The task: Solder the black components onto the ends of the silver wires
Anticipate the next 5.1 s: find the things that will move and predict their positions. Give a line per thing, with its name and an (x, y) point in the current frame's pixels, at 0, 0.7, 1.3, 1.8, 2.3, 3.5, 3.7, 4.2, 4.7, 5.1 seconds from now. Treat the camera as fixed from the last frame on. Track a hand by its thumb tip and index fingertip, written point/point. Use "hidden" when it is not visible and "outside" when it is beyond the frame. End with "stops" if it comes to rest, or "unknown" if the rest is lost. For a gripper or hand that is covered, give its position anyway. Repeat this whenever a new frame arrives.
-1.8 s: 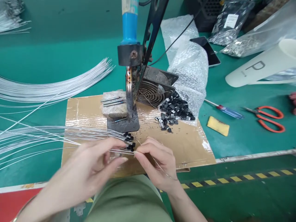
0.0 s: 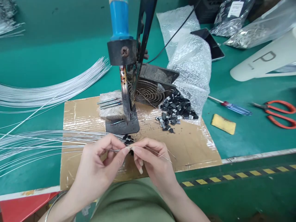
thin solder wire: (156, 153) (157, 154) (155, 152) (156, 152) (156, 150) (207, 157) (206, 160) (202, 151) (178, 149) (168, 150)
small black component: (171, 131) (171, 131) (171, 131) (171, 131) (171, 131) (172, 130) (172, 131) (170, 133) (150, 137) (141, 139)
left hand: (127, 148)/(125, 156) (126, 145)/(126, 151) (126, 142)/(125, 150) (125, 144)/(125, 150) (124, 145)/(124, 150) (124, 140)/(123, 141) (122, 139)/(121, 140) (124, 140)/(124, 141) (124, 140)/(124, 141) (124, 140)/(125, 145)
right hand: (134, 148)/(131, 150) (134, 145)/(131, 147) (135, 143)/(130, 144) (133, 144)/(131, 146) (133, 142)/(132, 149) (176, 129)/(178, 126) (173, 132)/(174, 132) (168, 135)/(173, 134) (149, 135)/(150, 138) (140, 136)/(139, 135)

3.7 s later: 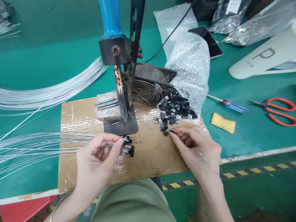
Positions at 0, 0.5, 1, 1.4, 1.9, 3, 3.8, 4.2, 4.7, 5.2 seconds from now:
pair of silver wires: (64, 150) (65, 149) (66, 149) (67, 147) (69, 146) (70, 145) (68, 144) (66, 143) (67, 139) (67, 138)
thin solder wire: (206, 161) (202, 152) (177, 151) (167, 151) (162, 154) (162, 154) (158, 149) (157, 155) (152, 151) (153, 147)
small black component: (171, 131) (169, 133) (149, 138) (139, 140) (132, 140) (132, 140) (129, 138) (127, 133) (126, 126) (125, 124)
left hand: (120, 141)/(119, 141) (122, 142)/(122, 143) (122, 141)/(122, 143) (122, 142)/(123, 146) (126, 143)/(129, 147) (127, 143)/(129, 147) (125, 140)/(127, 144) (123, 136)/(123, 140) (122, 131)/(122, 134) (121, 128)/(122, 132)
right hand: (173, 132)/(173, 132) (167, 135)/(172, 135) (148, 136)/(148, 139) (138, 137)/(137, 136) (133, 140)/(131, 136) (133, 141)/(130, 137) (154, 138)/(138, 125) (145, 139)/(146, 151) (136, 135)/(139, 144) (134, 134)/(139, 142)

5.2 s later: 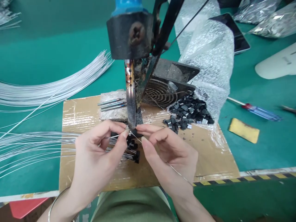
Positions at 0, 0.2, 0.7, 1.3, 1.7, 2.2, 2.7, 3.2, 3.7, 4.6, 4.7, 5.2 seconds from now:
right hand: (141, 141)/(148, 152) (142, 140)/(147, 151) (142, 140)/(149, 153) (141, 141)/(147, 153) (142, 139)/(148, 152) (141, 140)/(146, 152) (141, 140)/(146, 151) (141, 140)/(144, 150) (140, 140)/(143, 149) (139, 143)/(142, 149) (140, 142)/(141, 149) (138, 142)/(139, 146)

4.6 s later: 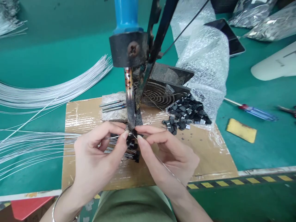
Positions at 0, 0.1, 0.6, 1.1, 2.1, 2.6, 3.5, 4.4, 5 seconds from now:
pair of silver wires: (65, 145) (65, 145) (65, 145) (64, 145) (64, 145) (64, 145) (72, 145) stops
pair of silver wires: hidden hidden hidden hidden hidden hidden hidden (62, 94) (56, 81)
thin solder wire: (161, 162) (161, 161) (160, 161) (161, 162) (160, 162) (160, 162) hidden (218, 156) (215, 155)
small black component: (133, 133) (132, 133) (132, 133) (133, 134) (131, 134) (132, 134) (136, 160) stops
left hand: (126, 135)/(127, 139) (126, 135)/(128, 138) (126, 135)/(127, 140) (125, 135)/(127, 140) (126, 136)/(126, 139) (125, 136)/(126, 141) (64, 109)/(60, 108) (79, 93)/(76, 93) (61, 86)/(58, 87)
right hand: (139, 142)/(141, 148) (139, 141)/(141, 147) (138, 141)/(139, 145) (139, 141)/(138, 144) (138, 139)/(136, 143) (138, 141)/(138, 144) (223, 131)/(194, 127) (209, 129)/(186, 133) (206, 129)/(184, 134)

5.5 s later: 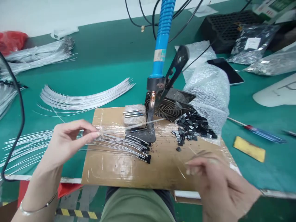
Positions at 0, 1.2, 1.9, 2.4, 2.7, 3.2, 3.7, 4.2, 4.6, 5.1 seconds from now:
pair of silver wires: (99, 133) (115, 164) (114, 159) (115, 160) (113, 163) (113, 146) (103, 144) (107, 139) (108, 140) (107, 142)
thin solder wire: (203, 166) (214, 180) (197, 180) (194, 173) (192, 170) (205, 176) (176, 170) (175, 166) (178, 165) (177, 164)
left hand: (97, 134)/(95, 135) (120, 165)/(121, 170) (126, 164)/(125, 172) (124, 164)/(125, 172) (126, 166)/(124, 178) unknown
right hand: (202, 158)/(190, 166) (184, 162)/(186, 168) (164, 169)/(165, 169) (166, 167)/(172, 175) (167, 169)/(173, 176) (175, 165)/(177, 174) (152, 160)/(155, 168) (156, 153)/(153, 160) (154, 153)/(156, 160) (193, 143)/(169, 145)

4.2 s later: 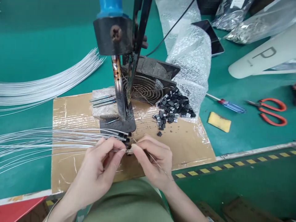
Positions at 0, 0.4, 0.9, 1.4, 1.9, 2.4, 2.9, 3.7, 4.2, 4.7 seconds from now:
pair of silver wires: (65, 146) (65, 149) (63, 151) (61, 153) stops
thin solder wire: (154, 160) (157, 158) (157, 159) (156, 159) (154, 158) (154, 155) (154, 155) (152, 156) (154, 154) (154, 154)
right hand: (134, 148)/(131, 157) (132, 149)/(135, 156) (173, 132)/(147, 138) (134, 148)/(128, 149) (130, 150)/(127, 151) (131, 151)/(130, 154) (133, 147)/(129, 148) (131, 148)/(129, 148) (132, 147)/(131, 151) (133, 148)/(129, 150)

